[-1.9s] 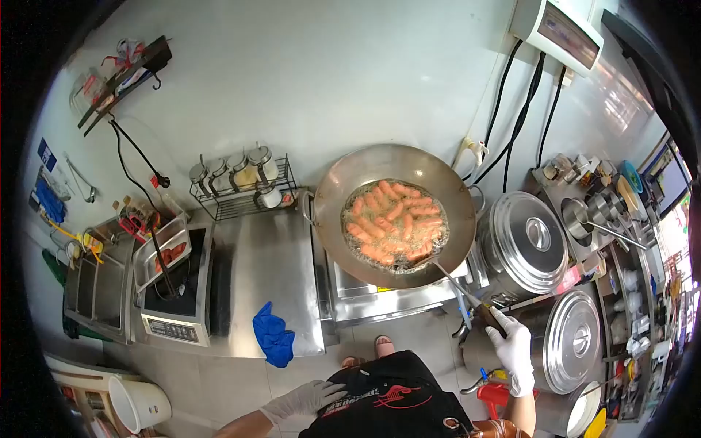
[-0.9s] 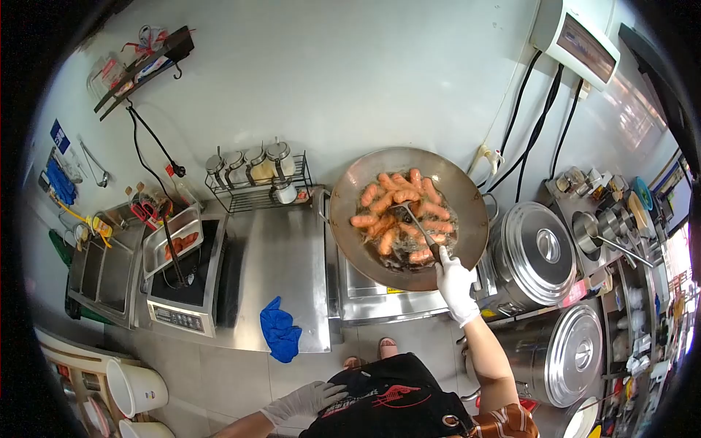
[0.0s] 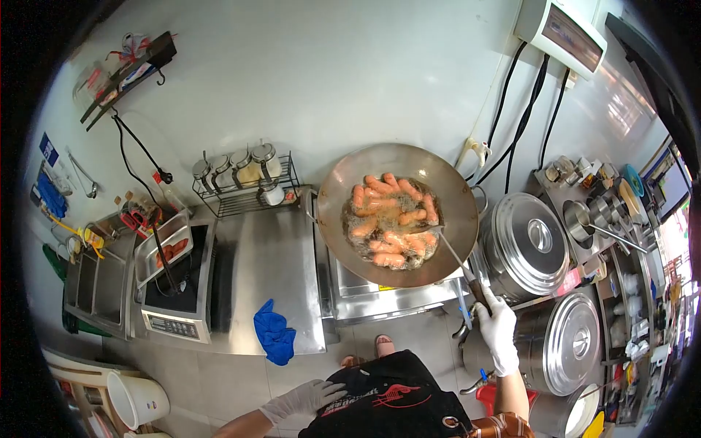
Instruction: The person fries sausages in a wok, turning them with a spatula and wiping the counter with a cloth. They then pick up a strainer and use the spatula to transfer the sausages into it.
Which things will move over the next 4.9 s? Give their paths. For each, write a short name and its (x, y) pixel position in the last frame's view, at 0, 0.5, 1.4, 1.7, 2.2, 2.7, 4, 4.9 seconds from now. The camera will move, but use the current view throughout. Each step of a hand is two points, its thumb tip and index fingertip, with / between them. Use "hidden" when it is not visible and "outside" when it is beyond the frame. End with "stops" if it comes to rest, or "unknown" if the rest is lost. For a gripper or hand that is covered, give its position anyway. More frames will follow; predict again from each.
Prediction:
metal spatula with wooden handle: (456, 256) (456, 281) (404, 227) (415, 229) (440, 253) (462, 273) (433, 243) (467, 272)
right hand: (479, 307)/(486, 284) (488, 330)/(494, 307) (426, 263)/(429, 244) (441, 268)/(442, 248) (467, 296)/(471, 276) (490, 321)/(495, 298) (452, 286)/(456, 266) (497, 325)/(503, 302)

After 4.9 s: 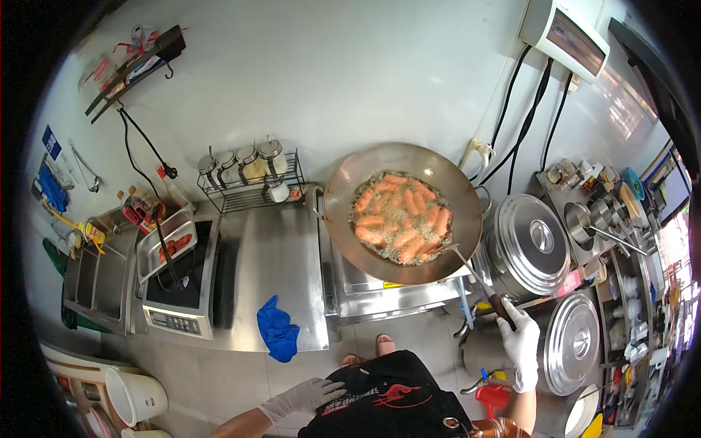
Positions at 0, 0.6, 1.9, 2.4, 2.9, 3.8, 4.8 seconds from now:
metal spatula with wooden handle: (472, 269) (445, 274) (434, 246) (433, 251) (439, 246) (425, 266) (436, 245)
right hand: (501, 321)/(507, 299) (474, 319)/(479, 298) (455, 292)/(459, 271) (450, 300)/(456, 279) (461, 297)/(466, 274) (450, 310)/(455, 290) (454, 288)/(457, 267)

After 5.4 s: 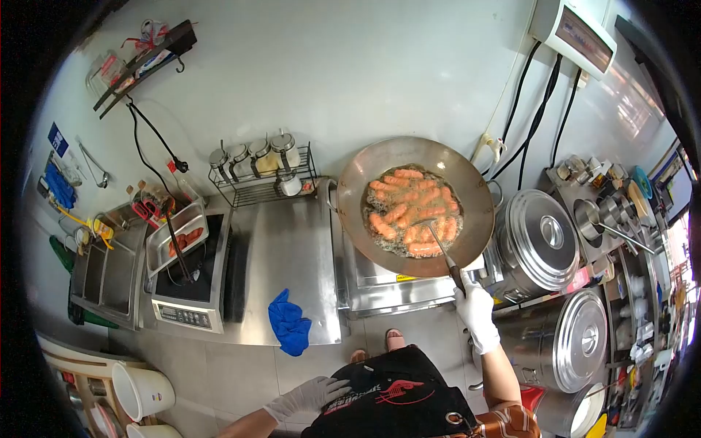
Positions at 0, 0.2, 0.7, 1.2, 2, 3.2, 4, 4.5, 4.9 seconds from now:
metal spatula with wooden handle: (440, 245) (440, 245) (438, 244) (438, 244) (438, 244) (438, 244) (438, 244) (451, 237) (468, 286)
left hand: (337, 401)/(347, 389) (332, 401)/(344, 389) (329, 421)/(344, 406) outside/(382, 427) outside outside outside/(392, 434) (353, 427)/(360, 412) (320, 416)/(339, 401)
right hand: (458, 291)/(465, 272) (461, 289)/(472, 271) (479, 303)/(473, 303) (464, 274)/(452, 280) (457, 263)/(451, 269) (454, 261)/(451, 265) (477, 278)/(477, 272) (476, 284)/(477, 259) (497, 342)/(500, 311)

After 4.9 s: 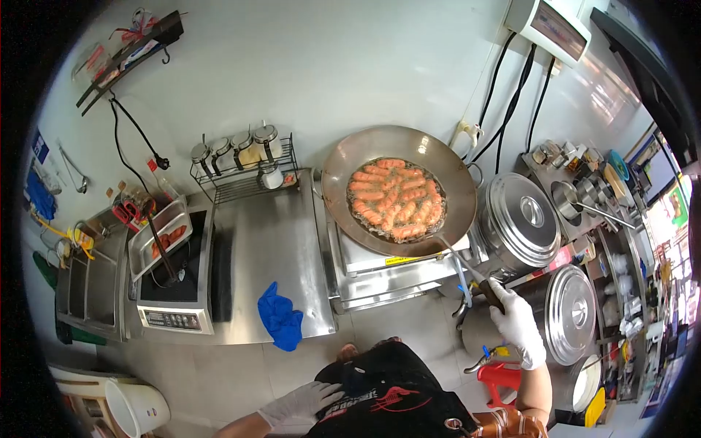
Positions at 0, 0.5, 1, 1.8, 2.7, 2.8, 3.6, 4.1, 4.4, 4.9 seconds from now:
metal spatula with wooden handle: (460, 258) (402, 227) (424, 196) (464, 223) (408, 210) (407, 202) (444, 221) (467, 230) (463, 235) (458, 223)
batch of scored sausages: (395, 199) (395, 191) (394, 191) (400, 193) (393, 181) (393, 180) (400, 190) (404, 187) stops
left hand: (324, 410)/(341, 391) (329, 404)/(341, 388) (346, 392)/(354, 378) (340, 397)/(360, 375) (346, 392)/(359, 375) (350, 392)/(361, 376) (349, 391)/(363, 375) (348, 391)/(362, 373) (355, 390)/(364, 373) (348, 397)/(363, 376)
right hand: (496, 310)/(495, 279) (424, 265)/(425, 242) (449, 229)/(445, 209) (499, 275)/(498, 244) (435, 249)/(435, 224) (434, 241)/(434, 218) (477, 260)/(472, 236) (507, 274)/(502, 247) (502, 278)/(498, 250) (494, 271)/(493, 243)

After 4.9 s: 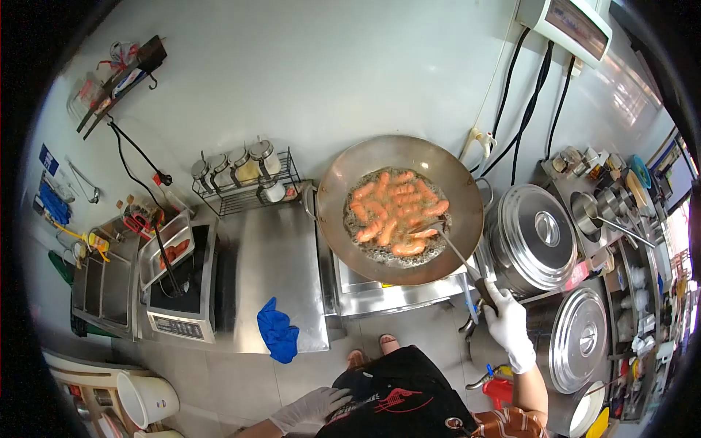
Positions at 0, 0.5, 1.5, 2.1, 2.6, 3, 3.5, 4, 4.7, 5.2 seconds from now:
metal spatula with wooden handle: (457, 252) (446, 259) (445, 258) (454, 252) (407, 261) (449, 235) (430, 227) (426, 211) (478, 232) (470, 249)
right hand: (489, 310)/(491, 280) (481, 313)/(480, 284) (481, 310)/(480, 281) (486, 307)/(488, 279) (447, 286)/(437, 286) (473, 268)/(465, 270) (459, 274)/(452, 265) (451, 264)/(454, 241) (515, 288)/(516, 259) (511, 291)/(505, 269)

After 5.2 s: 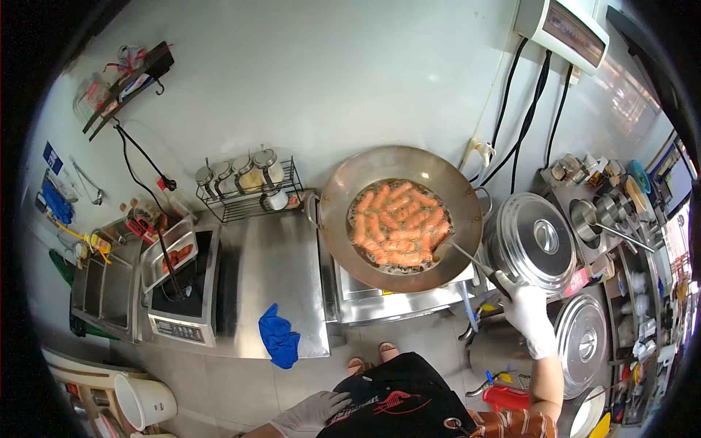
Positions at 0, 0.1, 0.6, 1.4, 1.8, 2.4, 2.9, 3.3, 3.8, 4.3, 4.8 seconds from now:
metal spatula with wooden handle: (469, 256) (466, 254) (409, 223) (458, 274) (410, 266) (416, 225) (430, 263) (446, 263) (446, 283) (399, 234) (439, 241)
batch of scored sausages: (400, 223) (400, 223) (388, 213) (391, 223) (398, 219) (396, 213) (404, 229) (396, 224) (399, 226) (394, 213) (402, 227)
right hand: (509, 297)/(503, 275) (498, 291)/(493, 269) (429, 260)/(430, 238) (503, 322)/(502, 293) (444, 308)/(446, 285) (440, 267)/(439, 246) (457, 309)/(459, 284) (477, 316)/(480, 287) (479, 330)/(480, 304) (426, 279)/(428, 256) (469, 282)/(464, 260)

